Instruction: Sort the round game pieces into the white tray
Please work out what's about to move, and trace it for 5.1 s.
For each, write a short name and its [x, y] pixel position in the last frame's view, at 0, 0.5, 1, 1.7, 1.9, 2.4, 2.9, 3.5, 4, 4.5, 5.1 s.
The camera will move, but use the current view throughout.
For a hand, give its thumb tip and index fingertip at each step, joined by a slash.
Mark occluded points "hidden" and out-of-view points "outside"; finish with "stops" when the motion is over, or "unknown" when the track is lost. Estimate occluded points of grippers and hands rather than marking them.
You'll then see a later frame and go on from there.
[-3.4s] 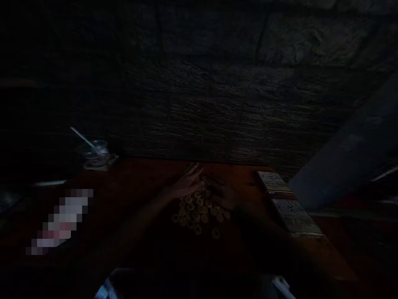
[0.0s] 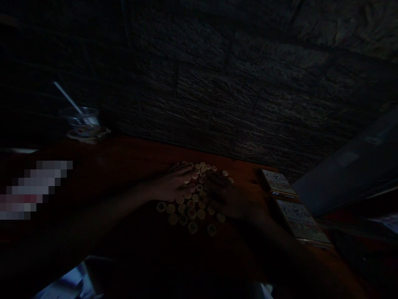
pile of round wooden game pieces: [195, 198] [191, 192] [192, 189] [191, 192] [192, 194] [195, 187] [199, 191] [203, 195] [195, 192] [204, 195] [192, 187]
left hand: [194, 191]/[199, 175] [190, 180]/[191, 167] [191, 182]/[193, 169] [192, 179]/[193, 164] [194, 183]/[194, 165] [193, 198]/[192, 171] [189, 204]/[191, 180] [186, 195]/[190, 176] [165, 186]/[167, 171] [185, 220]/[198, 194] [189, 217]/[193, 179]
right hand: [206, 202]/[202, 180] [197, 210]/[194, 183] [195, 220]/[187, 195] [199, 204]/[196, 181] [208, 190]/[209, 172] [192, 219]/[190, 185] [200, 193]/[201, 176] [222, 206]/[217, 186] [281, 215]/[272, 199] [283, 225]/[290, 204] [193, 214]/[200, 178]

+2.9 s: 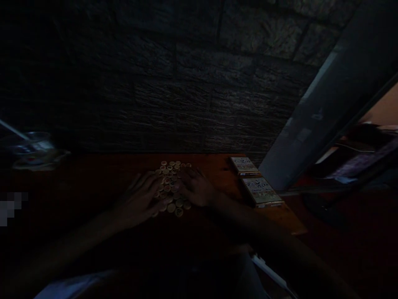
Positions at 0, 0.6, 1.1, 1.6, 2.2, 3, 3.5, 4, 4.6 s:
pile of round wooden game pieces: [172, 186] [174, 187] [171, 188] [174, 186] [166, 183] [170, 175] stops
printed game box lid: [261, 190] [261, 190] [261, 190] [261, 190] [261, 190] [261, 190] [247, 187] [234, 184] [273, 183]
left hand: [167, 201]/[167, 179] [163, 193]/[166, 176] [140, 191]/[142, 177] [164, 215]/[173, 189] [168, 212]/[168, 179] [172, 197]/[170, 171] [197, 194]/[198, 198] [207, 200]/[209, 191] [243, 221]/[230, 181]
right hand: [175, 188]/[175, 174] [194, 194]/[189, 178] [241, 187]/[235, 176] [248, 195]/[252, 177] [173, 209]/[175, 176] [176, 198]/[178, 168] unknown

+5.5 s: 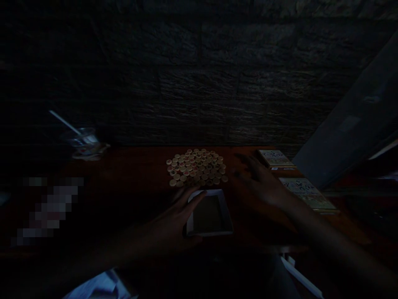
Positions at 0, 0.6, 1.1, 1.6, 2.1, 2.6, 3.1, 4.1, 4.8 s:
left hand: [199, 239]/[207, 191] [189, 151]/[190, 156] [185, 165]/[185, 170] [179, 160]/[171, 167] [184, 164]/[182, 169] [185, 169]/[188, 169] [187, 170]/[189, 170] [189, 171]/[192, 170] [179, 158]/[181, 158]
right hand: [233, 170]/[234, 154] [221, 159]/[216, 159] [219, 162]/[216, 162] [221, 162]/[217, 162] [214, 172]/[209, 174] [218, 168]/[211, 169] [218, 169]/[210, 169] [213, 173]/[208, 172] [223, 162]/[218, 160]

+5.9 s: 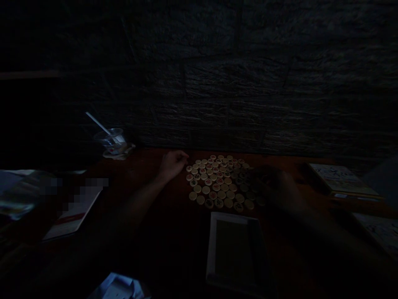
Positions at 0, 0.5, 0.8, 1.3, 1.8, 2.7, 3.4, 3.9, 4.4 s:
right hand: [256, 180]/[249, 174] [255, 179]/[249, 175] [256, 177]/[250, 173] [256, 179]/[249, 177] [258, 181]/[254, 185] [265, 178]/[260, 180] [263, 182]/[256, 180] [264, 179]/[265, 187] [263, 177]/[263, 184]

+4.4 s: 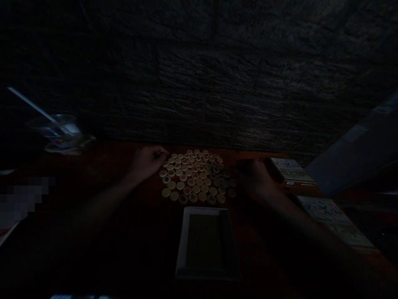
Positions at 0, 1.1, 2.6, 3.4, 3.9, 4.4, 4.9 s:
left hand: [165, 154]/[170, 155] [174, 166]/[173, 167] [174, 166]/[174, 166] [173, 167]/[175, 166] [171, 160]/[174, 164] [175, 165]/[178, 166] [178, 169]/[180, 168]

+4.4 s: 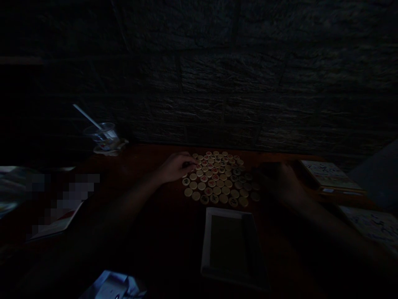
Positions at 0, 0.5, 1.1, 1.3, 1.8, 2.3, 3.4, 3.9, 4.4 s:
round game piece with red character: hidden hidden [193, 153] [196, 154] [239, 174] [237, 181] stops
left hand: [195, 166]/[198, 167] [199, 170]/[200, 169] [195, 156]/[195, 152] [197, 153]/[198, 149] [238, 172]/[234, 166] [234, 182]/[234, 174] [235, 182]/[234, 175] [235, 180]/[237, 180] [234, 181]/[233, 178]
right hand: [256, 171]/[256, 178] [255, 172]/[257, 181] [256, 171]/[256, 179] [254, 170]/[255, 179] [241, 172]/[232, 167] [232, 181]/[228, 178] [233, 187]/[230, 176] [237, 189]/[231, 176] [235, 189]/[234, 178]

